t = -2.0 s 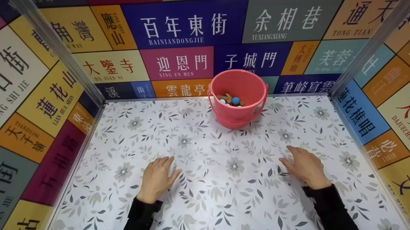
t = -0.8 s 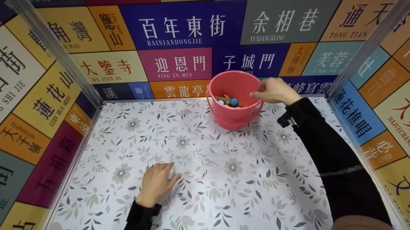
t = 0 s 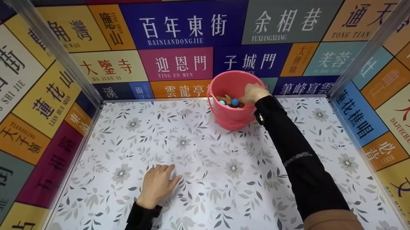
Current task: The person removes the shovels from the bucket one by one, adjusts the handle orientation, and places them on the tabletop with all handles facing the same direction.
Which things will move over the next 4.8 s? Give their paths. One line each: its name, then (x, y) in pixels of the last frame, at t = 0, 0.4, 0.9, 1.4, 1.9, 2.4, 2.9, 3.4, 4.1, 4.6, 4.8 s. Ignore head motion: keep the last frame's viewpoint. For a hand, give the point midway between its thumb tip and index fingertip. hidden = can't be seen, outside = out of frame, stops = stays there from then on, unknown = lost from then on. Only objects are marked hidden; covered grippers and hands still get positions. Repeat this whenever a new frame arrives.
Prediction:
yellow shovel with wooden handle: hidden hidden hidden hidden hidden (244, 105) (250, 100) (255, 90) (266, 91) (268, 115) (269, 123)
right hand: (247, 97) (247, 97) (244, 98) (246, 99) (247, 100) (247, 98) (258, 90) (265, 85) (284, 93) (285, 122) (286, 130)

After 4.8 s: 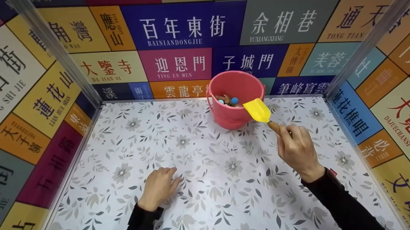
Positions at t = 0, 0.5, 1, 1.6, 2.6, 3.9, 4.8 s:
yellow shovel with wooden handle: (267, 121) (278, 131) (289, 140) (287, 146) (286, 148) (284, 141) (284, 141)
right hand: (284, 127) (291, 137) (295, 146) (294, 152) (293, 158) (293, 158) (286, 102)

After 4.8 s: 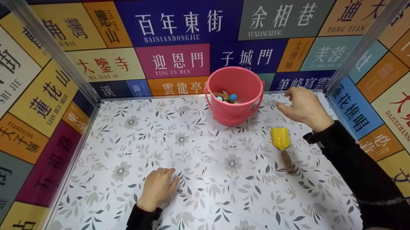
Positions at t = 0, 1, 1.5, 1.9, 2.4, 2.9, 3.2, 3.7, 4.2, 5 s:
green shovel with yellow, blue-tipped handle: (233, 98) (233, 98) hidden hidden hidden hidden hidden (245, 89) (246, 91) (225, 141)
left hand: (180, 171) (181, 172) (181, 173) (180, 173) (181, 173) (182, 173) (183, 172) (186, 165) (194, 154) (210, 141)
right hand: (285, 98) (247, 86) (237, 91) (236, 94) (236, 94) (240, 92) (243, 90) (255, 88) (261, 94) (247, 145)

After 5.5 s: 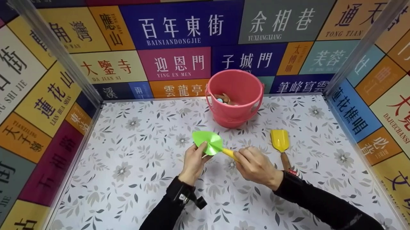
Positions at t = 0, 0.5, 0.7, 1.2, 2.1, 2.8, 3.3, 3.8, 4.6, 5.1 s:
green shovel with yellow, blue-tipped handle: (220, 148) (217, 147) (216, 145) (219, 147) (222, 150) (228, 146) (248, 143) (257, 149) (263, 151) (262, 153)
left hand: (212, 138) (211, 139) (209, 136) (214, 138) (218, 138) (215, 139) (200, 159) (179, 168) (175, 172) (175, 172)
right hand: (239, 152) (236, 152) (237, 153) (233, 157) (232, 160) (236, 155) (255, 152) (263, 158) (269, 159) (267, 160)

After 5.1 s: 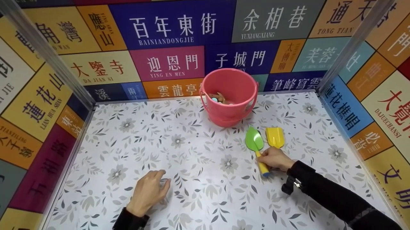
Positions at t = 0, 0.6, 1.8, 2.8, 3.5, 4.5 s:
green shovel with yellow, blue-tipped handle: (258, 151) (257, 151) (256, 151) (252, 161) stops
left hand: (171, 174) (171, 173) (172, 175) (177, 175) (187, 175) (208, 163)
right hand: (263, 158) (261, 157) (262, 155) (266, 107) (238, 91) (224, 92)

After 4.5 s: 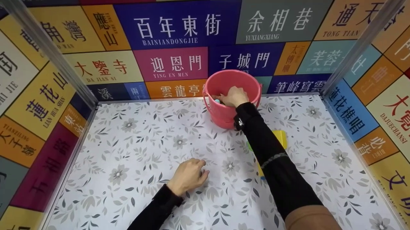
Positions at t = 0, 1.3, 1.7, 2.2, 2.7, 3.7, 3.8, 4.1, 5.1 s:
green shovel with wooden handle: hidden hidden hidden hidden (230, 100) (246, 91) (248, 90) (254, 90) (245, 112)
left hand: (210, 165) (216, 165) (216, 164) (215, 164) (212, 163) (198, 161) (196, 162) (188, 163) (196, 147)
right hand: (227, 94) (229, 95) (229, 94) (229, 95) (237, 92) (254, 86) (258, 83) (268, 88) (264, 117)

